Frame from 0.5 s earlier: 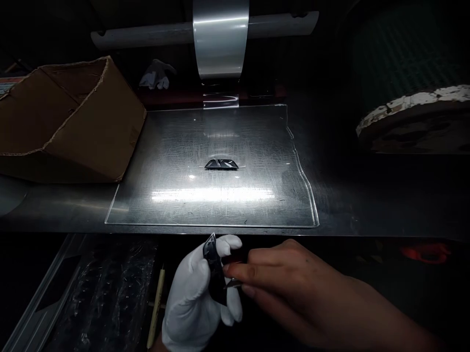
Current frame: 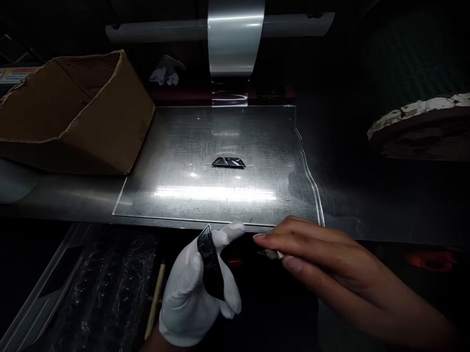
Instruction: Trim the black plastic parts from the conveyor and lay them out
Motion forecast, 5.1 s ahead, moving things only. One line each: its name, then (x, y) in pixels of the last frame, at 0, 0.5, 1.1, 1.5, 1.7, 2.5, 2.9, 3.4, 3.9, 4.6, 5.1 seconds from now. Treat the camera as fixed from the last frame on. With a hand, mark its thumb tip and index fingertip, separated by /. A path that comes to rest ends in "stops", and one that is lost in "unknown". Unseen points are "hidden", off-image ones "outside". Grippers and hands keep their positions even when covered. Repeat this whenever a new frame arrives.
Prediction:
black trapezoid plastic part: (211, 263) (214, 267) (231, 285) (235, 281) (235, 283) (199, 254) (196, 258) (189, 252) (192, 255) (195, 254) (211, 311)
metal tweezers: (273, 254) (275, 270) (245, 253) (247, 247) (247, 246) (250, 263) (237, 263) (237, 261) (236, 259) (235, 261) (246, 277)
left hand: (198, 247)/(229, 236) (204, 254)/(234, 243) (237, 283)/(252, 271) (251, 279)/(254, 271) (250, 277)/(254, 273) (180, 246)/(201, 231) (191, 248)/(201, 233) (184, 242)/(195, 227) (186, 246)/(197, 233) (195, 249)/(197, 232) (243, 313)/(226, 281)
right hand: (285, 262)/(256, 245) (284, 275)/(254, 254) (266, 266)/(242, 242) (266, 257)/(247, 237) (266, 255)/(247, 236) (267, 272)/(242, 258) (250, 272)/(249, 271) unknown

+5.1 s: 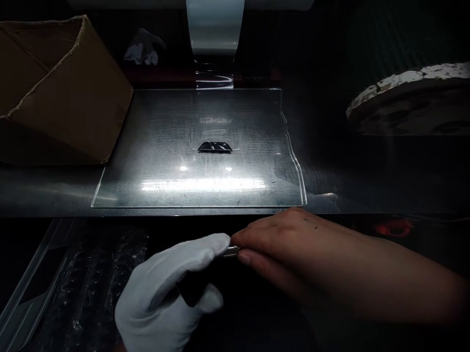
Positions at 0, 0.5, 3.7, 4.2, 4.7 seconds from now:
black trapezoid plastic part: (195, 284) (166, 247) (203, 226) (223, 239) (251, 253)
metal tweezers: (232, 251) (314, 166) (361, 171) stops
red air blow gun: (394, 228) hidden hidden (370, 286) (405, 228)
left hand: (227, 282)/(210, 255) (149, 249)/(165, 223) (212, 218)/(212, 217) (231, 249)/(231, 241) (244, 254)/(244, 236)
right hand: (245, 257)/(254, 270) (320, 173)/(307, 168) unknown

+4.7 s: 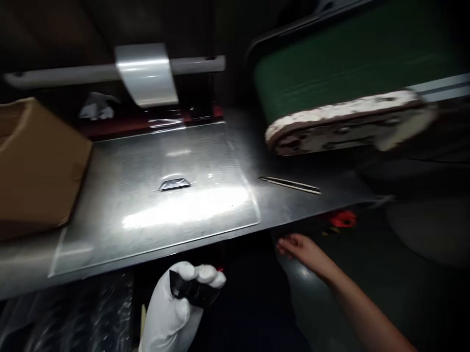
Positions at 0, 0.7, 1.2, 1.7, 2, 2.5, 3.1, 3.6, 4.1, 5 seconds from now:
black trapezoid plastic part: (195, 290) (162, 182) (165, 168) (171, 169) (171, 169) (174, 174) (172, 210) (166, 205) (173, 205) (176, 205)
black trapezoid plastic part: (175, 184) (175, 184) (175, 184) (175, 184) (175, 184) (178, 186) (183, 227) (180, 225) (180, 225) (180, 219)
metal tweezers: (291, 185) (291, 185) (291, 185) (291, 185) (282, 181) (291, 180) (210, 205) (165, 211) (196, 205) (307, 185)
clear plastic film strip: (167, 126) (167, 126) (167, 126) (167, 126) (167, 126) (168, 152) (166, 165) (163, 147) stops
left hand: (184, 295)/(190, 273) (138, 258)/(150, 232) unknown
right hand: (275, 233)/(274, 238) (173, 195)/(177, 197) (176, 166)/(183, 169) (198, 170)/(202, 174) (286, 187)/(282, 178) (288, 184)/(289, 179) (220, 211)/(208, 203) (178, 208)/(170, 206) (207, 203)/(200, 202) (243, 201)/(230, 195)

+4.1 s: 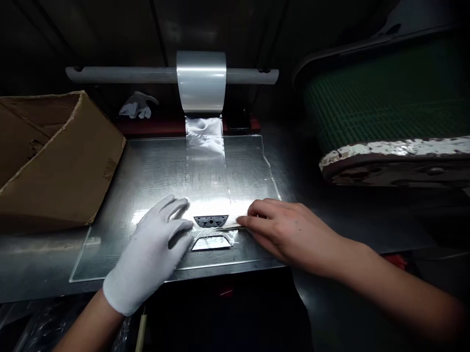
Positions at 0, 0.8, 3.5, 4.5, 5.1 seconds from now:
black trapezoid plastic part: (211, 221) (206, 218) (210, 221) (200, 227) (202, 237)
metal tweezers: (238, 227) (364, 223) stops
clear plastic film strip: (206, 158) (206, 158) (206, 158) (221, 150) (218, 176)
left hand: (195, 233)/(196, 231) (207, 242)/(223, 234) unknown
right hand: (251, 227)/(239, 223) (295, 233)/(279, 223) (234, 291)/(229, 293) (238, 280)/(233, 273) (238, 280)/(236, 275)

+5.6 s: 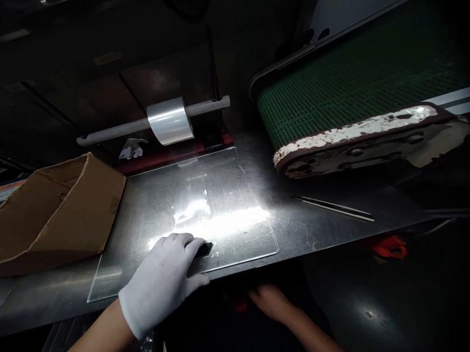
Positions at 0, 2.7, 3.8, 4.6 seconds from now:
black trapezoid plastic part: (201, 250) (194, 237) stops
black trapezoid plastic part: hidden hidden (206, 301) (188, 325)
right hand: (245, 291)/(246, 288) (225, 271)/(235, 273) (215, 280)/(221, 289) (220, 312)/(204, 319)

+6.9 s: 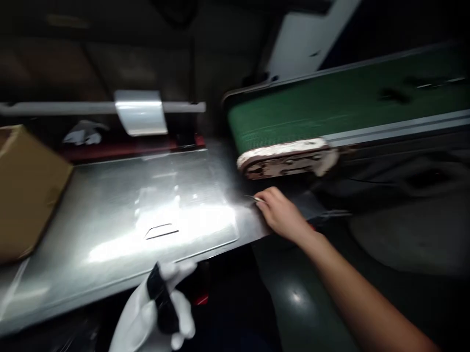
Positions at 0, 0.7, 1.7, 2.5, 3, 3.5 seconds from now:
black trapezoid plastic part: (162, 299) (117, 321) (132, 323) (121, 261) (102, 253) (108, 239)
metal tweezers: (260, 200) (128, 299) (143, 309) (143, 292) (160, 282) (174, 291)
left hand: (153, 291)/(173, 263) (102, 324)/(142, 278) (121, 302)/(130, 282) (119, 265)/(153, 263) (99, 267)/(99, 245) (101, 240)/(115, 235)
right hand: (258, 203)/(253, 200) (145, 305)/(134, 304) (156, 316)/(144, 322) (179, 292)/(153, 285) (194, 280)/(177, 275) (194, 292)/(181, 286)

